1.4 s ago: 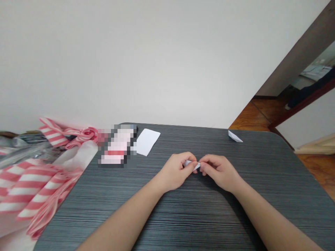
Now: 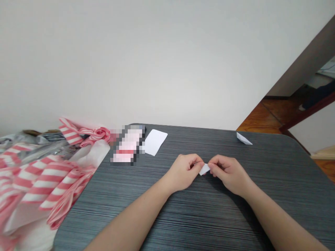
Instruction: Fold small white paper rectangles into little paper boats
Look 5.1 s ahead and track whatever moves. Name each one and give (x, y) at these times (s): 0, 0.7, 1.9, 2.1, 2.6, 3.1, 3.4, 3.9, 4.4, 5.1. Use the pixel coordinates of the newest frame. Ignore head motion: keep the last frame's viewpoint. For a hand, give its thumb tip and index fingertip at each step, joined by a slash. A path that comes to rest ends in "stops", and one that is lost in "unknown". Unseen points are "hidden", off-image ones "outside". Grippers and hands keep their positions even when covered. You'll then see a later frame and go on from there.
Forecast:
left hand: (203, 164)/(202, 172) (204, 162)/(202, 171) (201, 161)/(199, 170) (201, 161)/(199, 170) (201, 162)/(201, 170) (204, 165)/(209, 161) (205, 165)/(210, 161) (206, 167)/(206, 166) stops
right hand: (210, 166)/(211, 172) (211, 165)/(213, 172) (212, 163)/(214, 170) (213, 163)/(215, 171) (213, 162)/(214, 171) (212, 160)/(215, 168) (212, 159)/(215, 168) (210, 160)/(214, 169) (210, 163)/(208, 171) (209, 164)/(210, 170)

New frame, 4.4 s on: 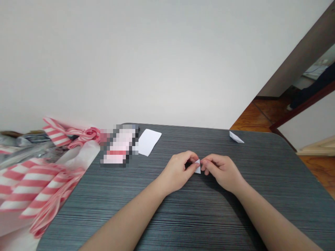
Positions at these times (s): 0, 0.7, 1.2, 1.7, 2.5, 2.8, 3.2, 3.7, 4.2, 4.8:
left hand: (198, 164)/(198, 164) (198, 165)/(199, 164) (200, 166)/(197, 171) (201, 168)/(195, 174) (200, 164)/(194, 176) (197, 161)/(191, 175) (196, 161)/(195, 171) (196, 158)/(195, 168) (196, 158)/(195, 168) (199, 162)/(199, 170)
right hand: (203, 162)/(202, 170) (202, 164)/(204, 169) (202, 164)/(203, 169) (203, 162)/(205, 169) (202, 163)/(203, 169) (202, 164)/(204, 171) (203, 163)/(202, 166) (202, 168)/(200, 164) (202, 168)/(199, 164) (205, 162)/(202, 165)

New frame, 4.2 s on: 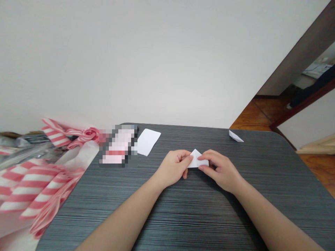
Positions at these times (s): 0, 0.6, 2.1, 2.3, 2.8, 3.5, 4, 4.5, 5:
small white folded paper boat: (196, 160) (198, 159) (199, 162) (199, 161) (201, 163) (201, 163) (202, 164) (199, 160) (199, 157)
left hand: (195, 157)/(194, 167) (198, 161)/(198, 168) (197, 161)/(197, 170) (197, 160)/(196, 172) (198, 162)/(197, 173) (199, 164)/(197, 176) (198, 162)/(196, 175) (195, 159)/(194, 171) (191, 155)/(190, 167)
right hand: (201, 167)/(197, 162) (204, 161)/(201, 164) (202, 160)/(205, 168) (202, 162)/(204, 169) (200, 165)/(201, 170) (200, 166)/(201, 171) (201, 166)/(203, 172) (203, 162)/(207, 171) (206, 158)/(210, 168)

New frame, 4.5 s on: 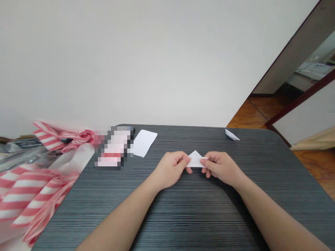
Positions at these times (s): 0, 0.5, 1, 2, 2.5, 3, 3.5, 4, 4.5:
small white folded paper boat: (196, 160) (196, 156) (196, 153) (191, 154) (192, 157) stops
left hand: (192, 158)/(190, 171) (187, 155)/(186, 167) (184, 151)/(182, 153) (186, 154)/(191, 155) (186, 155)/(191, 156) (188, 156)/(192, 159) (195, 164)/(196, 159) (191, 159)/(194, 161) (191, 159)/(193, 164)
right hand: (200, 161)/(204, 170) (202, 157)/(207, 167) (203, 153)/(205, 162) (202, 160)/(196, 156) (204, 159)/(195, 159) (200, 165)/(195, 162) (201, 158)/(200, 158) (199, 159)/(198, 159) (200, 159)/(200, 167)

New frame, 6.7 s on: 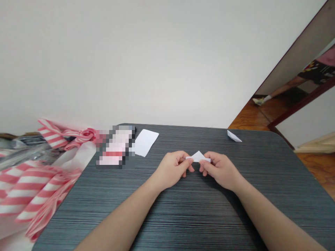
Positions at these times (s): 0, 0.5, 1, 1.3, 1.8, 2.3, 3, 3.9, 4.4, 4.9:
left hand: (194, 160)/(193, 169) (193, 158)/(190, 167) (189, 154)/(188, 165) (188, 153)/(186, 163) (189, 156)/(186, 165) (192, 162)/(191, 171) (194, 163)/(192, 172) (192, 158)/(195, 162) (192, 158)/(195, 164) (191, 157)/(194, 160)
right hand: (201, 163)/(202, 170) (201, 159)/(204, 167) (201, 156)/(203, 166) (202, 156)/(205, 164) (200, 159)/(201, 167) (198, 163)/(198, 169) (198, 164)/(200, 172) (205, 156)/(201, 160) (203, 157)/(206, 155) (203, 161)/(200, 160)

